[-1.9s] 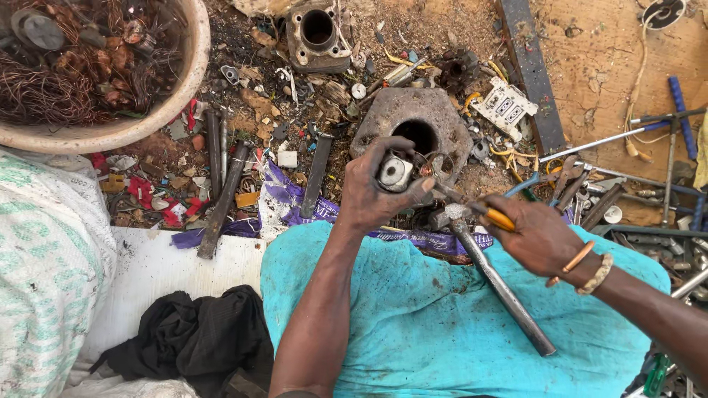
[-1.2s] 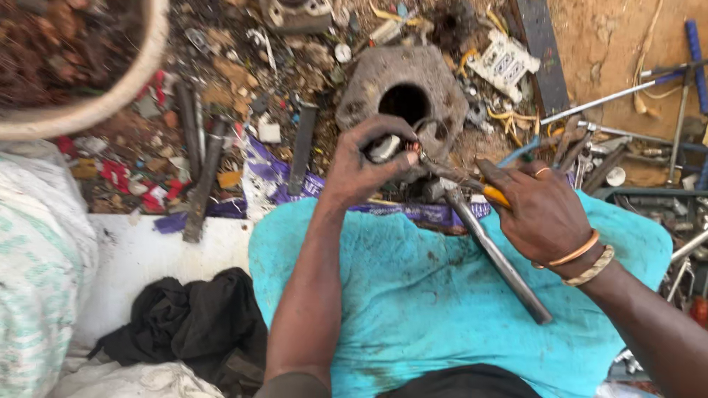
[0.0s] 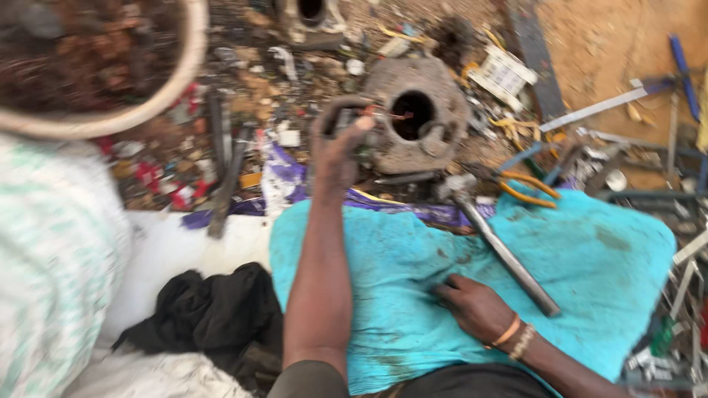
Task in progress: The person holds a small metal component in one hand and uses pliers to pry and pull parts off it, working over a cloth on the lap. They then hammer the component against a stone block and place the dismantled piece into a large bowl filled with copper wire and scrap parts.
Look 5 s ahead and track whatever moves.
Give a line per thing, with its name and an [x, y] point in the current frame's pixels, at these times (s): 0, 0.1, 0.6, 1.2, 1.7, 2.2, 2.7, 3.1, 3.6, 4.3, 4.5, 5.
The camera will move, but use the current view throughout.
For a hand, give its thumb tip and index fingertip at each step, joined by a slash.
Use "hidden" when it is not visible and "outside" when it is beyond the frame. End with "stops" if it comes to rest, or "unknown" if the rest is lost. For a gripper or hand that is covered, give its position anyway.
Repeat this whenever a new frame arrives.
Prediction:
small metal stator with copper windings: [356, 124] [362, 122] [341, 111] [337, 106] [326, 106] [234, 98] [169, 47] [186, 72] [176, 67] [178, 80] [182, 81] [192, 75]
left hand: [366, 125]/[363, 108] [371, 120]/[367, 100] [336, 102]/[337, 77] [336, 92]/[335, 69] [322, 90]/[321, 67] [197, 66]/[198, 50] [117, 44]/[145, 37] [142, 85]/[169, 59] [134, 84]/[160, 62] [136, 100]/[162, 58] [138, 96]/[158, 56] [148, 76]/[174, 43]
right hand: [450, 306]/[435, 292] [449, 301]/[443, 291] [445, 292]/[442, 282] [436, 281]/[444, 265] [476, 197]/[475, 188] outside [166, 17]/[154, 7] [155, 26]/[142, 17] outside [132, 40]/[132, 36] [134, 43]/[121, 44] [143, 34]/[133, 32]

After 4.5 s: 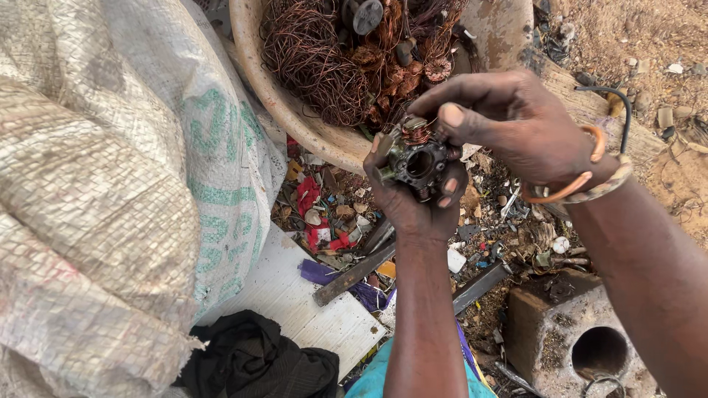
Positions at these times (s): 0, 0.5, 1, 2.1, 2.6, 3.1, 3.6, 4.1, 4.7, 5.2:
small metal stator with copper windings: [418, 161] [433, 165] [427, 156] [417, 149] [412, 152] [428, 157] [406, 158] [354, 168] [331, 186] [334, 189]
large beige bowl of copper wire scrap: [382, 52] [382, 52] [382, 52] [382, 52] [382, 52] [382, 52] [382, 52] [373, 74] [399, 101] [400, 99]
left hand: [367, 140]/[419, 124] [394, 133]/[443, 126] [390, 138]/[413, 137] [396, 136]/[398, 128] [371, 146]/[398, 137] [395, 142]/[414, 136] [373, 137]/[390, 133] [311, 159]/[351, 134] [284, 183]/[313, 151] [284, 194]/[312, 153]
right hand: [439, 128]/[418, 109] [441, 113]/[432, 103] [460, 88]/[459, 90] [443, 115]/[429, 104] [412, 105]/[418, 92] [419, 66]/[422, 65] [464, 52]/[462, 44] [430, 187]/[421, 163] [365, 277]/[357, 236] [429, 229]/[425, 198]

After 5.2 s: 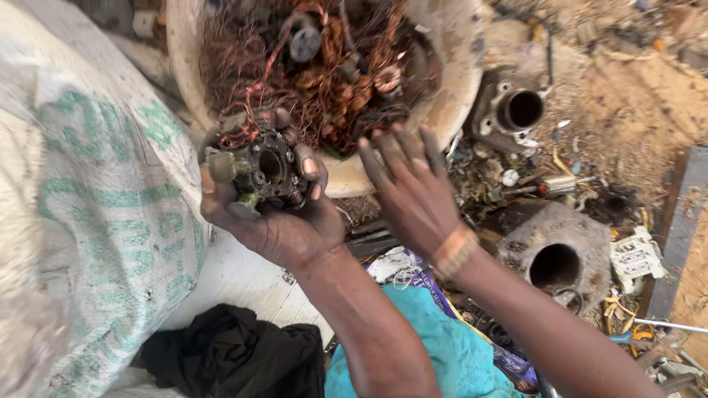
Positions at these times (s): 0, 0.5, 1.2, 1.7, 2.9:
small metal stator with copper windings: [261, 168] [346, 185] [425, 220] [423, 220] [418, 206]
large beige bowl of copper wire scrap: [326, 64] [378, 140] [375, 156] stops
left hand: [207, 183]/[231, 137] [333, 168]/[333, 153] [425, 194]/[436, 177] [407, 184]/[449, 165] [395, 157]/[423, 141]
right hand: [382, 188]/[371, 159] [395, 279]/[382, 243] [499, 169]/[464, 144] [505, 150]/[463, 137] [456, 195]/[503, 130]

